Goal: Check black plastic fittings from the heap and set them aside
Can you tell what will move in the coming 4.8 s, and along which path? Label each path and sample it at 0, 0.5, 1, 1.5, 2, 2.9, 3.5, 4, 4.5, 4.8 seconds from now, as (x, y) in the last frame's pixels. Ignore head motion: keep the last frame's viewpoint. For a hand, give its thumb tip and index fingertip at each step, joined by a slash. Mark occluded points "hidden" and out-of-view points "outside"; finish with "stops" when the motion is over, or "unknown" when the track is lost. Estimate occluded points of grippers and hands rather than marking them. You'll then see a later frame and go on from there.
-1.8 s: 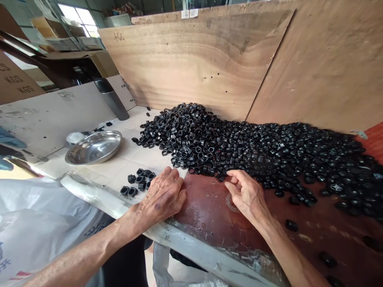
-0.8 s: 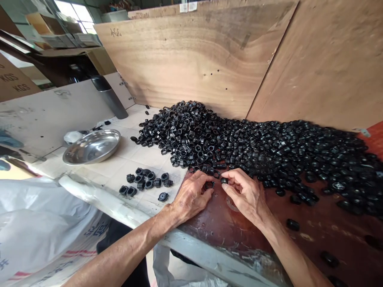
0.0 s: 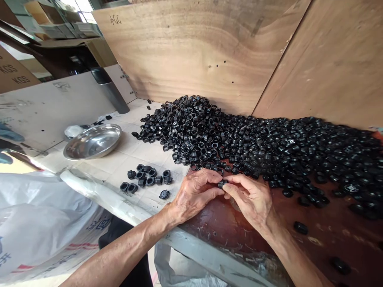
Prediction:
black plastic fitting: (221, 184) (222, 184) (222, 183) (224, 186) (222, 183) (206, 197) (174, 192) stops
black plastic fitting: hidden hidden hidden hidden hidden hidden hidden (228, 183) (220, 181) (223, 179)
left hand: (223, 192)/(223, 182) (224, 189)/(225, 182) (224, 188)/(223, 180) (226, 192)/(226, 185) (223, 187)/(223, 181) (203, 198)/(211, 195) (215, 183)/(216, 187) (216, 184)/(217, 187) (222, 187)/(223, 177) (227, 186)/(229, 175)
right hand: (225, 184)/(223, 184) (226, 185)/(222, 184) (228, 185)/(224, 183) (228, 182)/(227, 175) (230, 182)/(235, 200) (229, 181)/(231, 188) (231, 185)/(223, 169) (227, 185)/(224, 181) (226, 184)/(223, 180) (227, 183)/(225, 177)

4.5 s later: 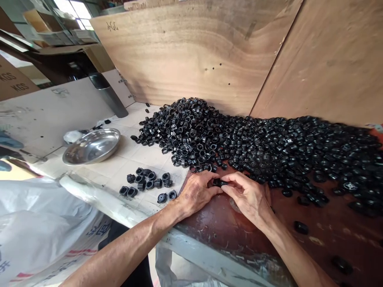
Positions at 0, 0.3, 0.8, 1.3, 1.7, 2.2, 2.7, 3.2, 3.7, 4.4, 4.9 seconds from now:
left hand: (221, 188)/(221, 178) (225, 188)/(227, 176) (226, 186)/(226, 177) (226, 187)/(226, 177) (226, 187)/(225, 177) (226, 188)/(227, 178) (222, 188)/(231, 180) (223, 187)/(228, 178) (227, 186)/(226, 179) (223, 183)/(223, 175) (222, 185)/(223, 176)
right hand: (225, 185)/(222, 181) (226, 184)/(224, 178) (227, 183)/(227, 173) (228, 185)/(225, 183) (227, 181)/(226, 183) (229, 180)/(230, 171) (228, 174)/(230, 189) (228, 180)/(227, 186) (227, 183)/(226, 183) (226, 184)/(224, 186) (225, 183)/(226, 183)

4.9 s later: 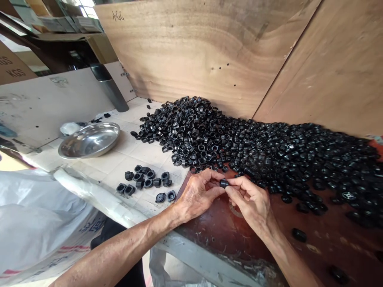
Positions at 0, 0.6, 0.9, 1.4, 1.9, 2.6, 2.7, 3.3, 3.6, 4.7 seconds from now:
black plastic fitting: (224, 183) (216, 194) hidden hidden hidden hidden hidden hidden hidden hidden
black plastic fitting: hidden hidden hidden hidden hidden (214, 172) (213, 173) (207, 178) (207, 175) (208, 174)
left hand: (224, 188)/(225, 179) (215, 199)/(219, 191) (195, 203)/(201, 200) (151, 172)/(160, 172) (200, 177)/(203, 173) (198, 186)/(210, 174) (197, 184)/(209, 174) (202, 179)/(209, 174) (204, 176)/(211, 166) (207, 177)/(210, 171)
right hand: (227, 187)/(227, 186) (218, 190)/(219, 197) (216, 188)/(218, 192) (221, 173)/(216, 159) (222, 170)/(221, 163) (218, 179)/(216, 177) (217, 180)/(215, 175) (211, 181)/(213, 177) (209, 180)/(207, 177) (212, 178)/(210, 174)

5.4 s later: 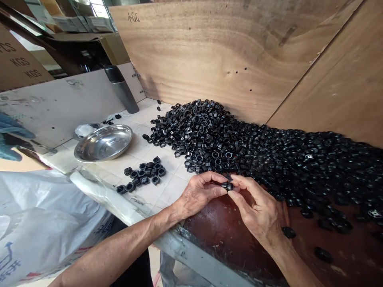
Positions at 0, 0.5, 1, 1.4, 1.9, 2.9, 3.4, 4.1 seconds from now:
black plastic fitting: (227, 186) (229, 192) (228, 185) (226, 185) (224, 194) hidden hidden hidden
black plastic fitting: hidden hidden hidden hidden hidden (260, 182) (238, 189) (229, 188)
left hand: (229, 189)/(229, 183) (231, 196)/(233, 190) (230, 190)/(230, 183) (228, 187)/(229, 182) (220, 199)/(226, 195) (219, 198)/(228, 192) (220, 195)/(228, 185) (226, 196)/(228, 183)
right hand: (233, 189)/(231, 178) (235, 185)/(231, 194) (232, 188)/(234, 196) (229, 193)/(235, 203) (234, 185)/(244, 203) (257, 184)/(257, 175) (242, 191)/(237, 189) (233, 190)/(233, 184)

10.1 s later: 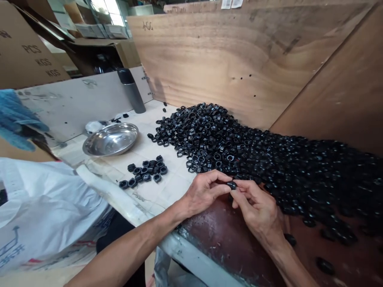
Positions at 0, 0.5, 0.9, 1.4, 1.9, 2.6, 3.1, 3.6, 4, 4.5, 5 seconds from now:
black plastic fitting: hidden hidden hidden hidden (233, 197) (249, 220) (248, 198) (235, 193) stops
left hand: (234, 189)/(234, 182) (235, 194)/(236, 186) (235, 195)/(236, 188) (219, 207)/(230, 204) (171, 185)/(173, 187) (230, 198)/(229, 199) (228, 203)/(227, 190) (229, 200)/(233, 191) (235, 201)/(237, 189) (235, 200)/(237, 188) (236, 202)/(235, 192)
right hand: (234, 189)/(232, 186) (235, 186)/(235, 192) (235, 186)/(235, 191) (236, 186)/(237, 193) (238, 201)/(235, 192) (252, 226)/(255, 227) (245, 202)/(246, 197) (237, 197)/(232, 189) (239, 195)/(236, 188) (237, 191)/(235, 194) (240, 189)/(240, 197)

